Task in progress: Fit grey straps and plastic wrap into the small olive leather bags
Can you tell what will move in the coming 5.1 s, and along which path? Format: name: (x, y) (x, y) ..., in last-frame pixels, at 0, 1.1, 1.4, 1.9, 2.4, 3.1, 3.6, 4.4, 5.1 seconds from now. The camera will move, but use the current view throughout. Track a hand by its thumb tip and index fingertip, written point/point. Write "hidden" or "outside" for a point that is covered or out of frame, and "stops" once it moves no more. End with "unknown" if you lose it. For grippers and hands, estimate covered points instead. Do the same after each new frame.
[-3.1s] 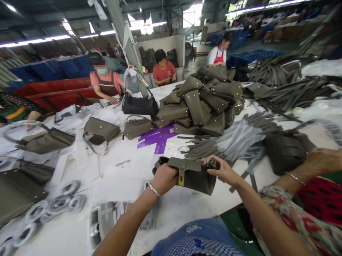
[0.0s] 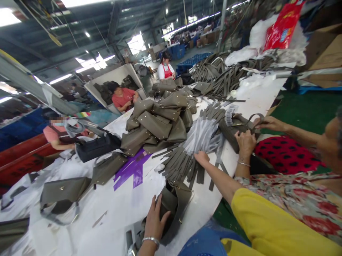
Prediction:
small olive leather bag: (172, 208) (166, 213) (166, 213) (166, 213) (166, 213) (166, 213) (166, 213) (166, 213) (162, 215)
grey strap in plastic wrap: (202, 151) (163, 203) (145, 224) (137, 192) (114, 231) (144, 222) (136, 221) (122, 242) (119, 243)
left hand: (166, 211)/(160, 195) (145, 225)/(148, 234) (131, 229)/(133, 228) (138, 191)/(141, 188) (80, 234)/(85, 236) (160, 221)/(159, 217) (154, 223)/(159, 207) (154, 212)/(160, 216) (161, 192)/(162, 199)
right hand: (234, 133)/(225, 138) (189, 168)/(182, 171) (179, 177)/(173, 179) (159, 233)/(150, 207) (169, 214)/(169, 220) (184, 204)/(187, 211) (185, 193)/(181, 189) (180, 198)/(179, 195) (170, 189)/(164, 184)

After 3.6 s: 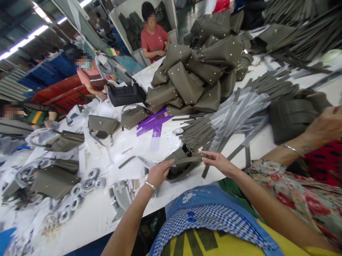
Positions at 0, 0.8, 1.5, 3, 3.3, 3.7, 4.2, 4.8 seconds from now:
small olive leather bag: (182, 164) (182, 164) (174, 166) (173, 178) (174, 179) (175, 179) stops
grey strap in plastic wrap: (155, 163) (143, 171) (141, 171) (145, 169) stops
left hand: (168, 169)/(174, 160) (171, 163)/(173, 166) (179, 151)/(178, 156) (181, 165)/(177, 167) (182, 168)/(179, 170) (183, 168)/(180, 170) (181, 170)/(183, 164) (186, 179)/(187, 170)
right hand: (203, 159)/(198, 154) (197, 161)/(195, 158) (187, 151)/(182, 145) (183, 172)/(185, 167) (183, 174)/(183, 167) (184, 172)/(183, 167) (184, 173)/(184, 167) (187, 175)/(186, 173)

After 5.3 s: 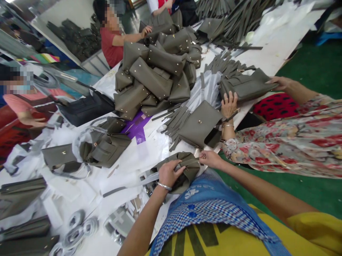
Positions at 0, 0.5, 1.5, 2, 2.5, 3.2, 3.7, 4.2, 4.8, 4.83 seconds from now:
small olive leather bag: (181, 171) (181, 171) (177, 171) (180, 172) (179, 172) (174, 169) stops
small white tool: (197, 152) (197, 152) (197, 152) (192, 151) (187, 150) (196, 147) (197, 159) (198, 160) (193, 163) (193, 163)
left hand: (184, 168)/(182, 162) (184, 168)/(182, 163) (185, 169)/(181, 169) (186, 177)/(183, 177) (183, 174)/(179, 177) (181, 170)/(179, 172) (182, 168)/(182, 173) stops
right hand: (201, 160)/(200, 159) (202, 159)/(202, 159) (187, 164)/(187, 165) (182, 153)/(184, 151) (189, 150)/(185, 151) (195, 149)/(189, 152) (189, 166)/(186, 167) (192, 166)/(191, 167) (189, 168)/(189, 168) (189, 168)/(188, 168)

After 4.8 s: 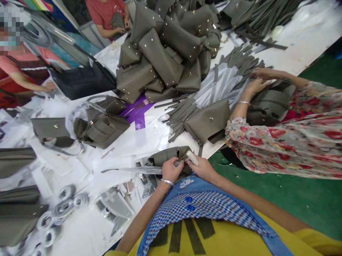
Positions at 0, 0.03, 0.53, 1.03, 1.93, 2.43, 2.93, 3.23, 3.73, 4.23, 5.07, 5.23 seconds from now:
small olive leather bag: (171, 161) (171, 161) (171, 160) (170, 161) (172, 161) (173, 161) (166, 168) (162, 175) (150, 189) (150, 189) (168, 168) (164, 173)
grey strap in plastic wrap: (145, 170) (145, 170) (145, 168) (144, 168) (145, 169) (143, 167) (146, 168) (137, 174) (130, 173) (116, 206) (175, 167) (178, 167)
small white tool: (192, 158) (192, 158) (186, 158) (192, 155) (193, 160) (197, 143) hidden hidden hidden hidden hidden hidden
left hand: (182, 162)/(180, 165) (182, 162)/(181, 164) (179, 161)/(179, 162) (181, 164)/(178, 167) (182, 167)/(179, 170) (180, 160)/(179, 162) (127, 170)/(129, 168) (126, 177)/(137, 180) (97, 170)/(100, 163) outside/(35, 181) (141, 181)/(138, 175) (136, 180)/(134, 171)
right hand: (188, 162)/(187, 162) (188, 162)/(187, 162) (184, 162)/(182, 162) (186, 161)/(184, 162) (188, 164)/(187, 164) (189, 149)/(188, 151) (162, 154)/(159, 149) (152, 173)/(155, 171) (135, 171)/(133, 163) (125, 180)/(122, 170) (155, 164)/(163, 166) (160, 163)/(170, 165)

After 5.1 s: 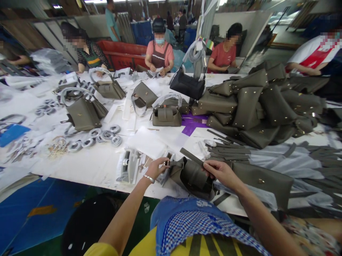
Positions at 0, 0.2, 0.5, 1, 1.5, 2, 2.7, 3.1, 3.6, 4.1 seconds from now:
small olive leather bag: (193, 178) (193, 178) (195, 179) (195, 180) (198, 185) (198, 186) (199, 182) stops
grey strap in plastic wrap: (218, 181) (217, 184) (218, 182) (218, 183) (214, 181) (235, 164) (224, 181) (219, 184) stops
left hand: (169, 167)/(170, 161) (174, 162)/(175, 156) (186, 163)/(187, 156) (185, 162)/(186, 157) (197, 168)/(199, 165) (205, 171)/(204, 168) (206, 168)/(207, 162) (205, 167)/(209, 160) (205, 165)/(207, 158) (204, 166)/(206, 157)
right hand: (204, 165)/(204, 172) (205, 168)/(207, 177) (207, 171)/(210, 180) (203, 170)/(204, 178) (194, 165)/(194, 157) (206, 146)/(195, 150) (210, 162)/(208, 162) (218, 160)/(217, 162) (217, 159)/(214, 159) (210, 161)/(207, 160)

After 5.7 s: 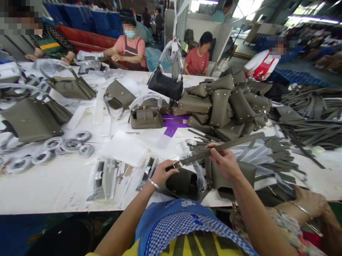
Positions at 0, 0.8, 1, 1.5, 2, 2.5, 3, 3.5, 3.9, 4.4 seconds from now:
small olive leather bag: (182, 182) (183, 182) (183, 182) (181, 184) (178, 175) (177, 183) (174, 182) (180, 183) (182, 183) (182, 184)
grey strap in plastic wrap: (199, 167) (198, 175) (198, 175) (187, 166) (186, 167) (185, 168) (187, 174) (191, 168) (196, 176) (196, 183)
right hand: (211, 150)/(209, 147) (191, 163)/(194, 168) (190, 162)/(194, 169) (181, 168)/(185, 168) (179, 173)/(181, 166) (183, 169)/(183, 164) (172, 164)/(171, 162) (191, 146)/(189, 150) (182, 159)/(182, 163) (181, 168)/(184, 172)

